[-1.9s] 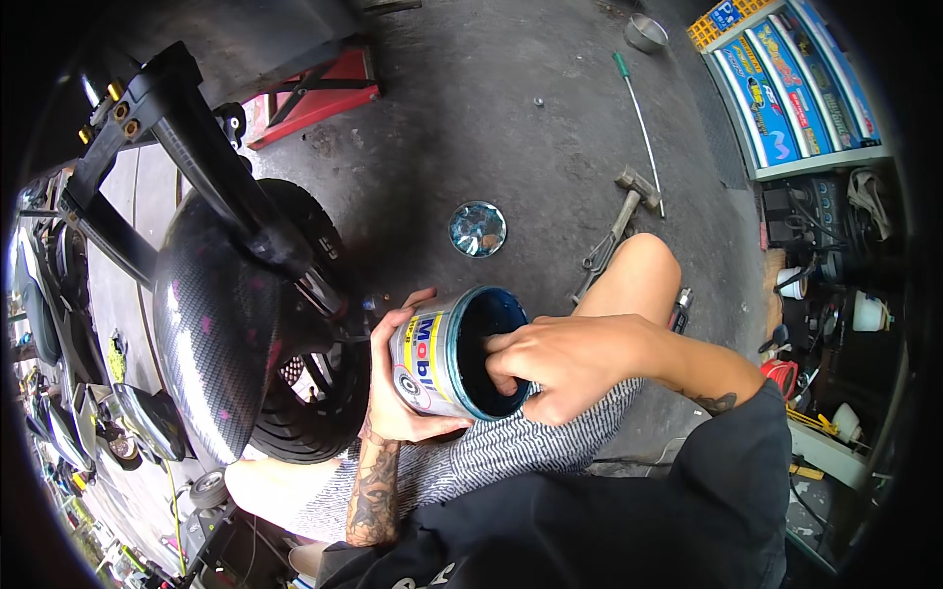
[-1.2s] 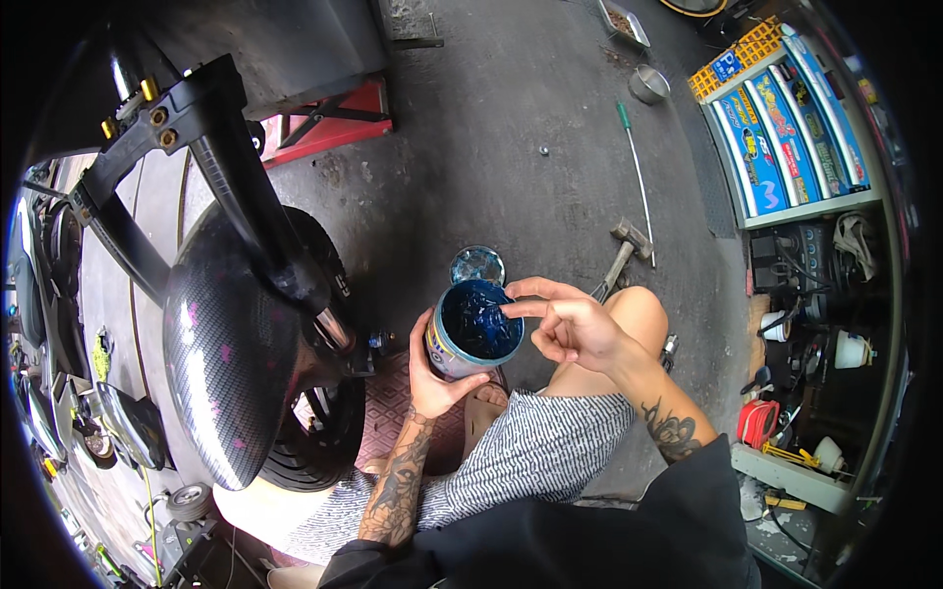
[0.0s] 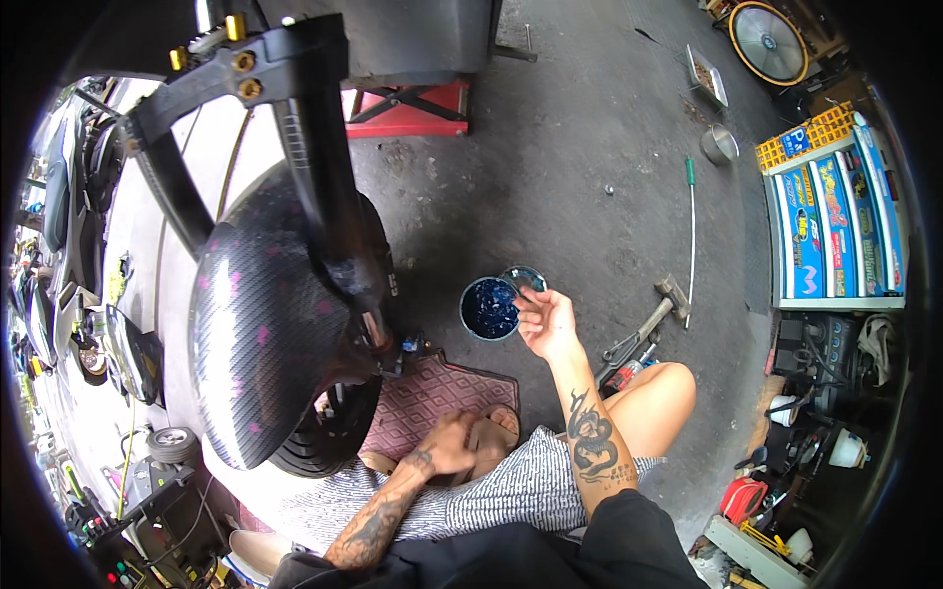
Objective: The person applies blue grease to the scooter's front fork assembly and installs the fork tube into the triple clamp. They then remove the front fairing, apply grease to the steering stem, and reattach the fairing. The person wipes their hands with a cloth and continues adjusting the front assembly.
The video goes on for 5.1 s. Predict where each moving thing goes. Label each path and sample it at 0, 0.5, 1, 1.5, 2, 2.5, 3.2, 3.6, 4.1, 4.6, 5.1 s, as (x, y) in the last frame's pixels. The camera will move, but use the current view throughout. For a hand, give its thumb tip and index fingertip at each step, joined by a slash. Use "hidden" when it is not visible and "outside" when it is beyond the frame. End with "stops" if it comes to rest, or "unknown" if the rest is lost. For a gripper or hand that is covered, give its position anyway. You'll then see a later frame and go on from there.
left hand: (494, 457)/(474, 416) (317, 417)/(257, 348) (339, 398)/(279, 338) unknown
right hand: (538, 293)/(522, 288) (592, 165)/(474, 60) outside outside outside outside outside (285, 4)/outside outside outside outside

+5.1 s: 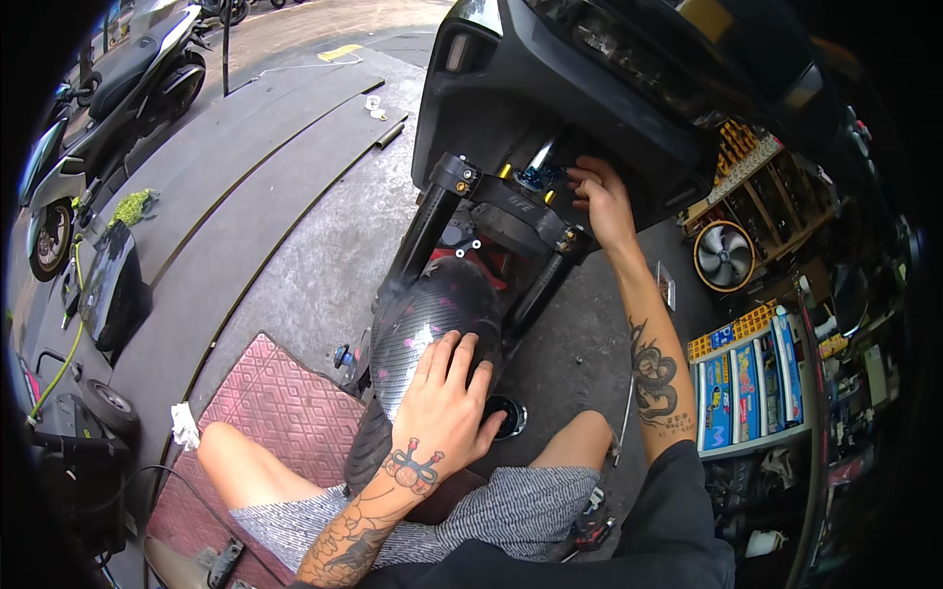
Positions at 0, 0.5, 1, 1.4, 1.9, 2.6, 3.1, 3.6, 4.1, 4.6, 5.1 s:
right hand: (582, 181)/(574, 161) (567, 150)/(551, 161) (570, 156)/(536, 166) (554, 149)/(521, 164) (560, 152)/(529, 162) (599, 167)/(564, 164) (588, 144)/(560, 154) (546, 176)/(538, 149) (549, 200)/(538, 162) (540, 200)/(529, 163) (542, 199)/(528, 160)

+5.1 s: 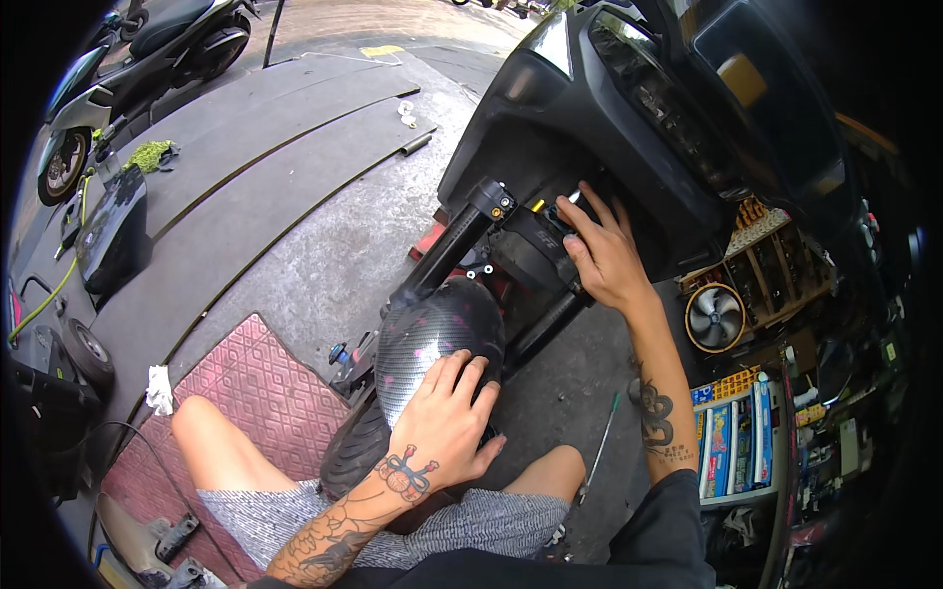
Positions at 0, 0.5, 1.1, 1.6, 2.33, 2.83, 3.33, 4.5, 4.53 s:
right hand: (568, 238)/(562, 199) (572, 227)/(554, 186) (577, 226)/(560, 181) (592, 252)/(578, 203) (586, 235)/(567, 187) (595, 250)/(578, 206) (593, 207)/(572, 201) (606, 217)/(569, 197) (605, 220)/(568, 198)

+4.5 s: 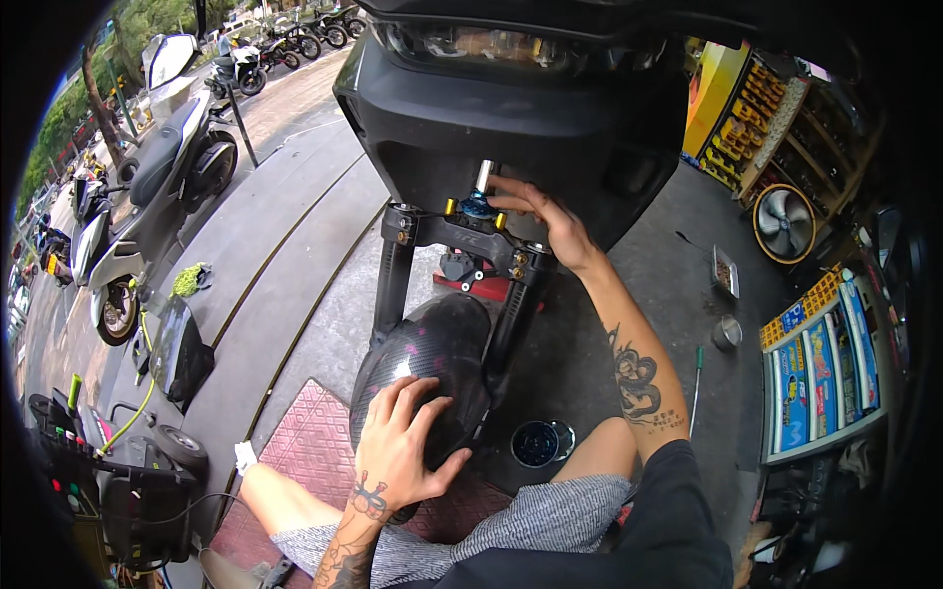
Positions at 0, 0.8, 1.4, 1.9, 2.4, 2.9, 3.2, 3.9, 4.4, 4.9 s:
left hand: (462, 452)/(446, 404) (460, 451)/(445, 403) (434, 441)/(417, 397) (478, 447)/(411, 382) (437, 313)/(441, 305) (438, 318)/(451, 316) (434, 318)/(447, 315) (437, 319)/(448, 319) (438, 320)/(450, 318) (439, 323)/(462, 316)
right hand: (529, 185)/(493, 180) (544, 183)/(514, 183) (528, 193)/(489, 195) (526, 183)/(489, 199) (541, 225)/(541, 182) (500, 219)/(507, 177) (497, 216)/(501, 181) (482, 202)/(485, 181) (486, 196)/(495, 176) (469, 199)/(489, 182)

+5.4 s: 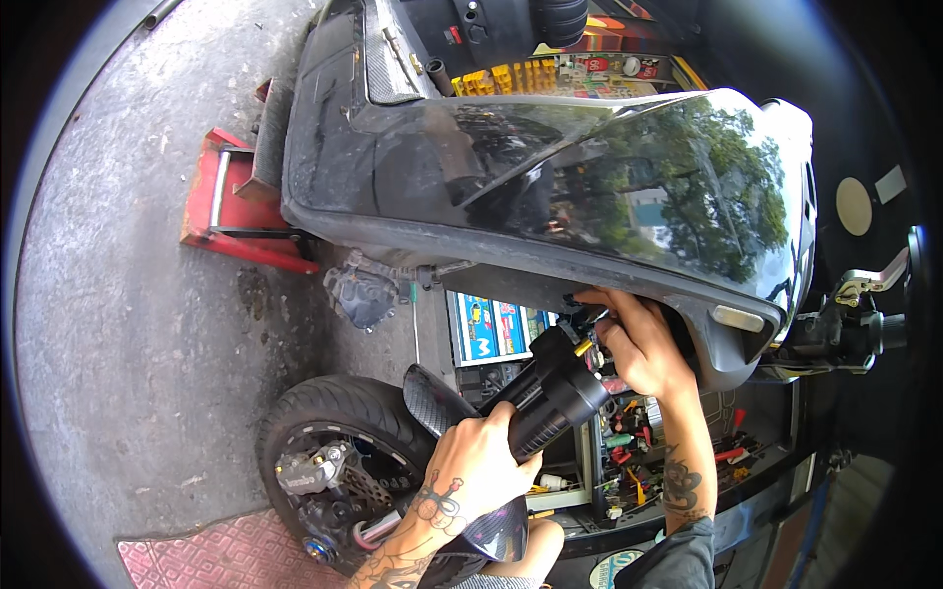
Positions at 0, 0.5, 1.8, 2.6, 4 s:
right hand: (603, 329)/(586, 284) (587, 331)/(562, 292) (630, 358)/(611, 313) (645, 379)/(627, 334) (624, 352)/(600, 309)

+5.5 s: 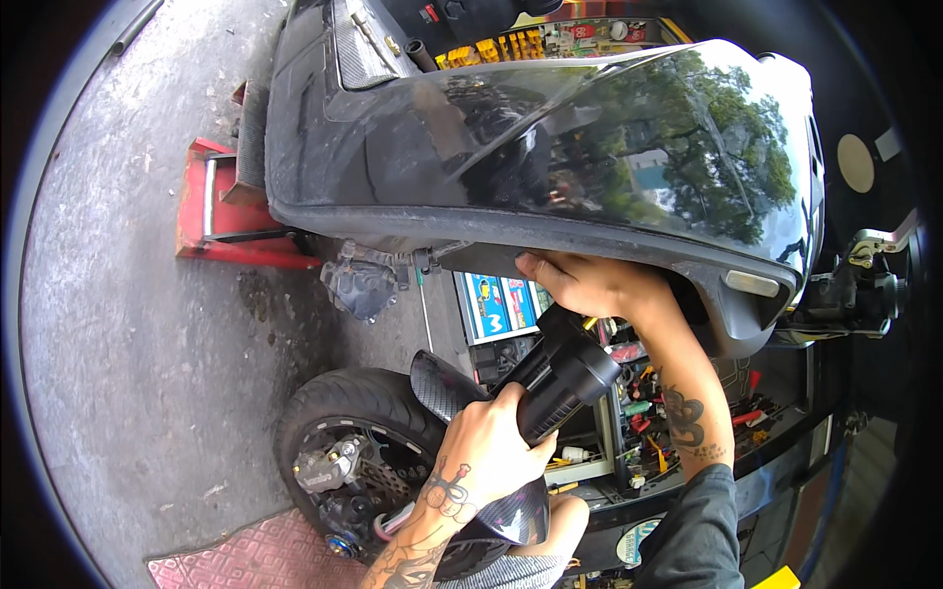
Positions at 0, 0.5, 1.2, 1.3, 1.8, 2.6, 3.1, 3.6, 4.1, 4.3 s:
left hand: (546, 434)/(519, 405) (545, 434)/(518, 399) (540, 431)/(509, 411) (537, 430)/(509, 409) (508, 418)/(487, 403) (510, 420)/(490, 402) (515, 419)/(492, 403) (504, 414)/(482, 399) stops
right hand: (520, 263)/(527, 262) (570, 251)/(558, 258) (644, 355)/(620, 303) (626, 357)/(605, 306) (605, 363)/(603, 311) (649, 313)/(594, 274) (659, 339)/(610, 293) (644, 326)/(603, 280) (651, 289)/(589, 264) (658, 290)/(599, 255)

